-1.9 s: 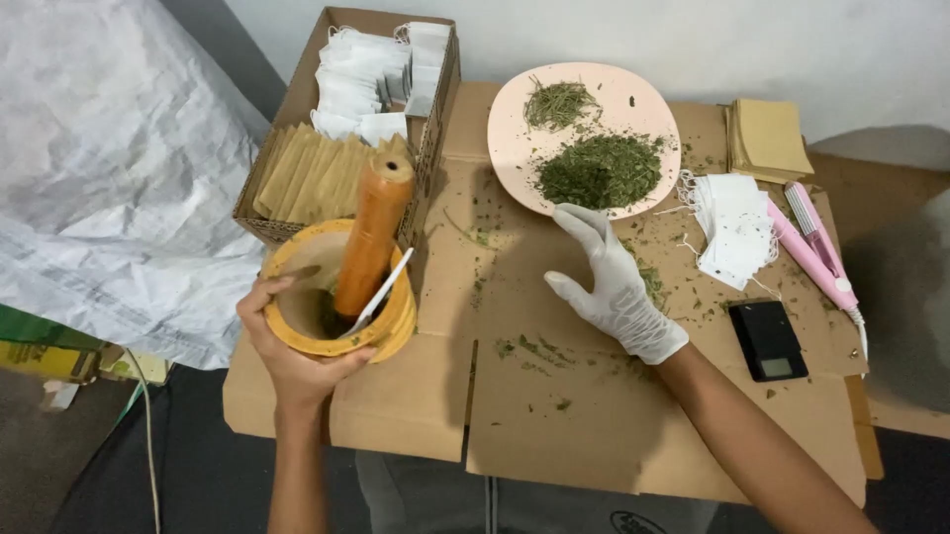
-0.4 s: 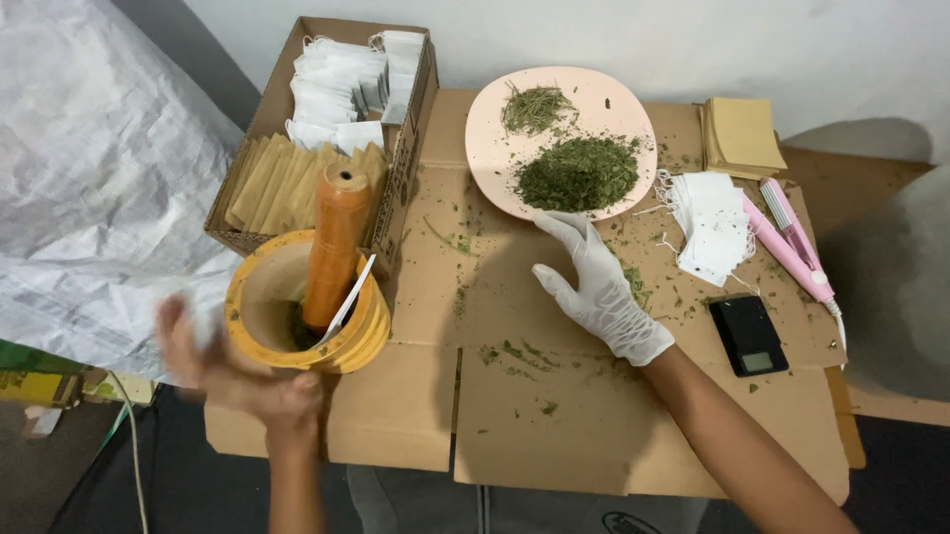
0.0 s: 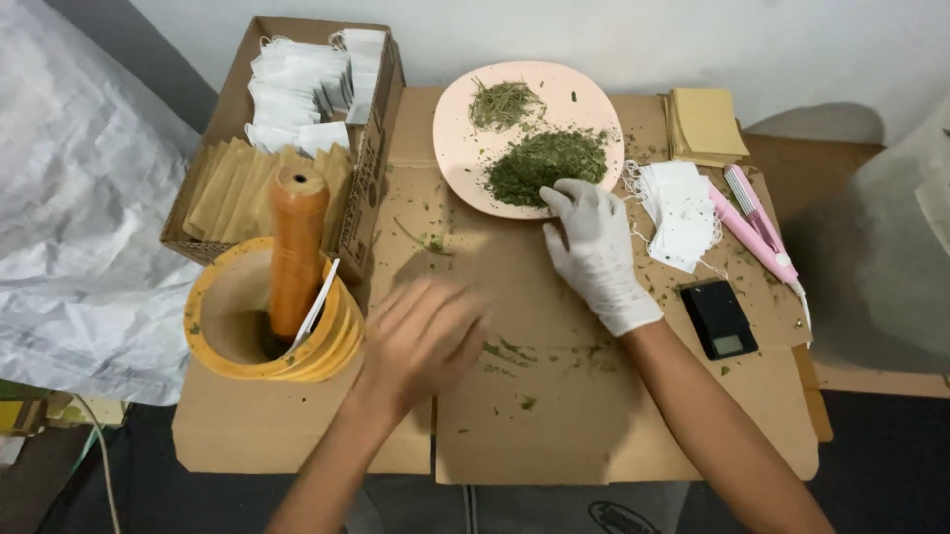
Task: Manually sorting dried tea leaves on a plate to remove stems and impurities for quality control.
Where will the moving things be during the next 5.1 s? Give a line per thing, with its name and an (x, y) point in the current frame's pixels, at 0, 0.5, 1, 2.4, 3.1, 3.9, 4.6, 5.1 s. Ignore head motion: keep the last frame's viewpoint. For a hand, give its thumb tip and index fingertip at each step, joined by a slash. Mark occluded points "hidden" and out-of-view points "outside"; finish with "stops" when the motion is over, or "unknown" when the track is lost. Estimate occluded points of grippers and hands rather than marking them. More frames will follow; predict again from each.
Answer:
pink plate of tea leaves: (528, 139) (529, 147) (526, 192) (528, 230) stops
left hand: (490, 320)/(487, 305) (510, 219)/(529, 194) (506, 220)/(539, 202) (523, 219)/(524, 208) (528, 234)/(528, 228) (534, 240)/(530, 239) (506, 213)/(503, 207) (527, 265)/(523, 243)
right hand: (546, 227)/(542, 193) (545, 219)/(541, 216) (550, 249)/(552, 229) (537, 268)/(546, 243) (546, 292)/(551, 274) (555, 233)/(563, 222) (546, 153)/(547, 147) (541, 275)/(543, 244)

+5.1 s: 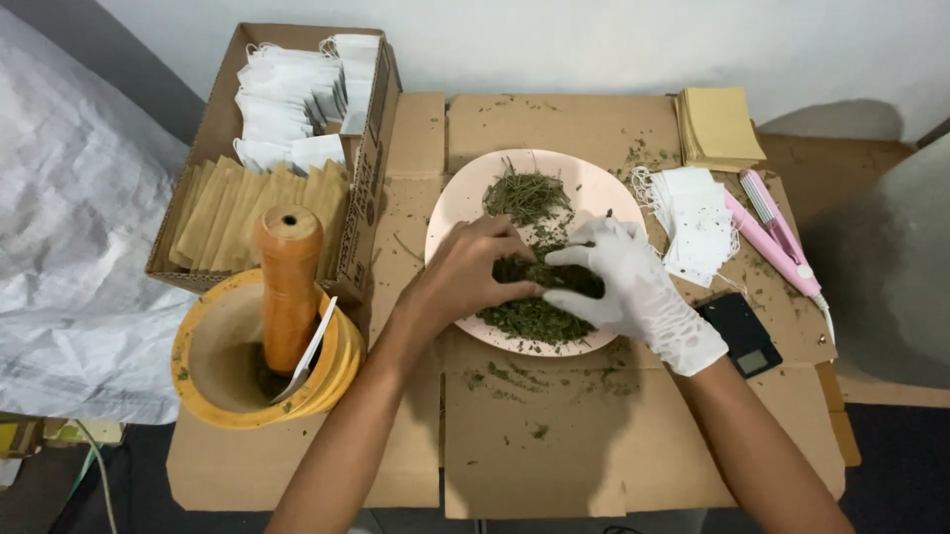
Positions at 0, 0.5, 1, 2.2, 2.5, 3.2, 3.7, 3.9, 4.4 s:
left hand: (538, 291)/(532, 267) (537, 271)/(539, 256) (543, 273)/(544, 261) (551, 294)/(556, 283) (549, 287)/(546, 284) (545, 288)/(543, 276) (549, 274)/(550, 265) (553, 268)/(551, 263) (557, 264)/(557, 261)
right hand: (552, 298)/(554, 264) (587, 315)/(593, 288) (581, 304)/(581, 297) (577, 337)/(590, 317) (588, 324)/(593, 307) (578, 280)/(581, 271) (578, 265)/(580, 256) (578, 262)/(579, 258) (578, 270)/(576, 264)

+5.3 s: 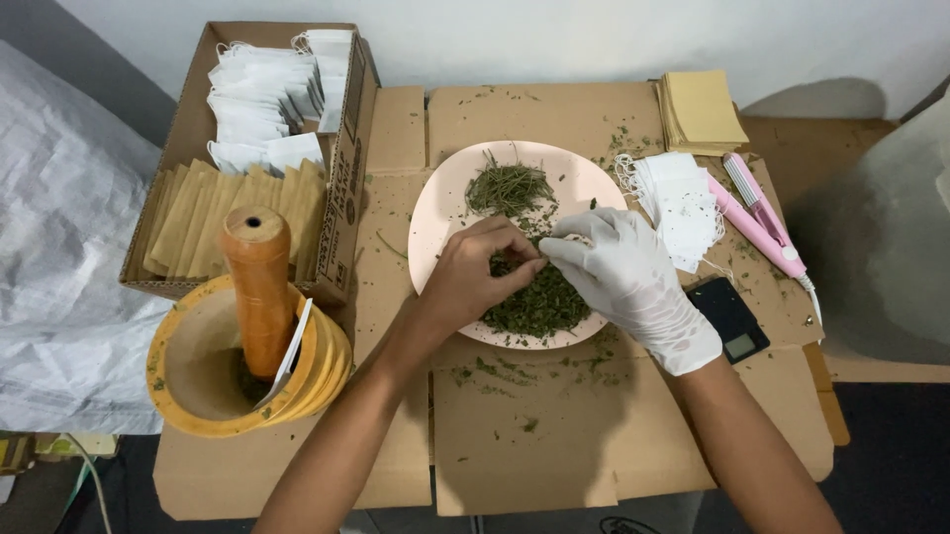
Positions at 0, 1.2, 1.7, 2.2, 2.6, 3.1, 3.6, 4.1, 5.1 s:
left hand: (538, 260)/(533, 260) (506, 223)/(496, 212) (526, 271)/(518, 257) (523, 276)/(518, 270) (527, 270)/(527, 250) (545, 284)/(542, 266) (548, 276)/(544, 268) (545, 265)/(536, 264) (550, 260)/(549, 252)
right hand: (558, 257)/(543, 250) (528, 170)/(531, 164) (547, 237)/(549, 230) (554, 266)/(563, 247) (591, 304)/(612, 285) (584, 291)/(596, 284) (564, 276)/(569, 268) (575, 262)/(568, 255) (558, 268)/(560, 264)

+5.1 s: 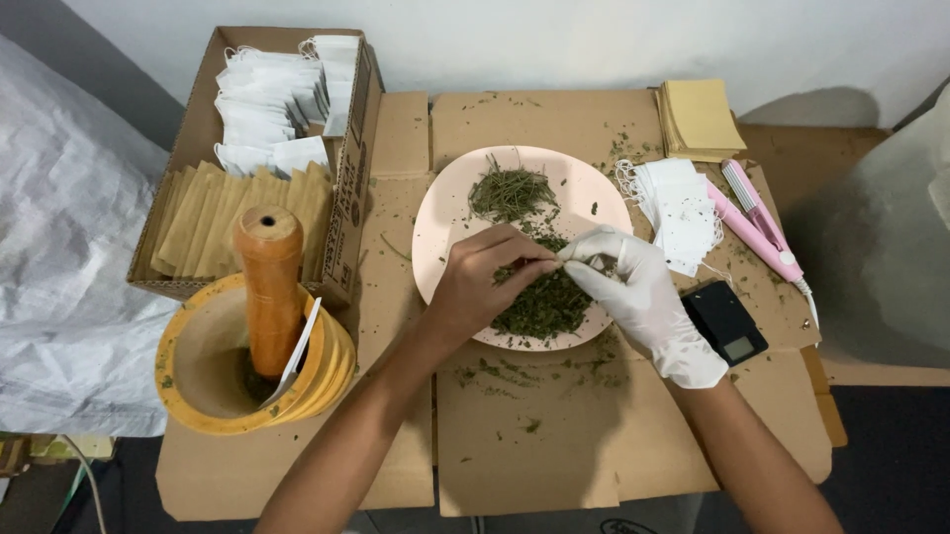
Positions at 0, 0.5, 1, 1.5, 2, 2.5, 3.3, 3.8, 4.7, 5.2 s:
thin dried tea stem: (561, 263) (556, 254) (562, 258) (556, 256) (554, 255) (558, 255) (563, 252) (558, 253) (557, 242) (520, 169)
left hand: (555, 262)/(554, 254) (545, 248)/(545, 247) (551, 251)/(552, 253) (548, 245)/(547, 245) (547, 246)/(542, 247) (552, 247)/(553, 246) (555, 253)/(552, 240) (551, 248)/(558, 244) (541, 242)/(543, 242) (459, 200)/(485, 201)
right hand: (562, 269)/(564, 266) (566, 264)/(562, 257) (569, 259)/(563, 248) (556, 266)/(555, 246) (556, 268)/(555, 245) (556, 266)/(558, 245) (562, 262)/(564, 253) (558, 260)/(559, 250) (560, 247)/(562, 240) (531, 176)/(527, 169)

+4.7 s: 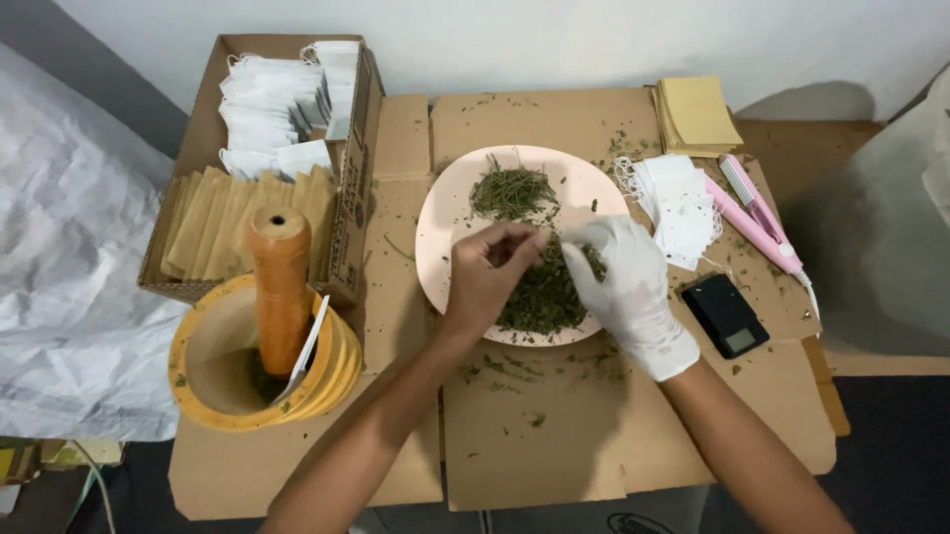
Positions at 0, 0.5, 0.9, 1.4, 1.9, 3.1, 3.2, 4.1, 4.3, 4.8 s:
thin dried tea stem: (558, 237) (520, 167) hidden hidden hidden hidden hidden hidden hidden hidden
left hand: (543, 237)/(545, 238) (461, 198)/(487, 199) (472, 202)/(491, 200) (534, 284)/(530, 259) (533, 271)/(533, 268) (546, 259)/(547, 259) (543, 255)/(542, 255) (527, 255)/(528, 251) (533, 263)/(531, 259) (543, 269)/(543, 265)
right hand: (561, 242)/(563, 235) (531, 174)/(527, 167) (546, 196)/(552, 195) (559, 274)/(563, 262) (550, 284)/(543, 257) (563, 262)/(561, 254) (568, 258)/(568, 251) (554, 271)/(551, 261) (563, 260)/(558, 248) (562, 263)/(555, 256)

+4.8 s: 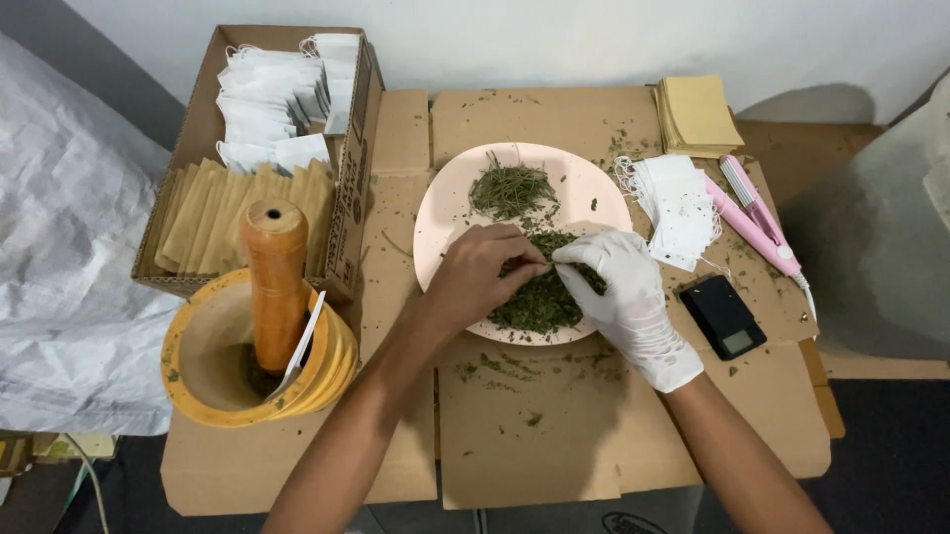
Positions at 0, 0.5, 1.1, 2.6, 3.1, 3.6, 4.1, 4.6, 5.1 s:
left hand: (541, 268)/(541, 264) (533, 250)/(532, 248) (514, 228)/(514, 230) (515, 228)/(514, 229) (531, 241)/(528, 239) (540, 248)/(542, 247) (544, 248)/(545, 243) (545, 245)/(542, 244) (511, 217)/(510, 204)
right hand: (560, 262)/(553, 255) (596, 251)/(583, 248) (541, 273)/(535, 255) (552, 259)/(544, 248) (558, 239)/(561, 220) (560, 250)/(554, 231) (553, 256)/(555, 244) (546, 258)/(558, 238) (540, 183)/(544, 173)

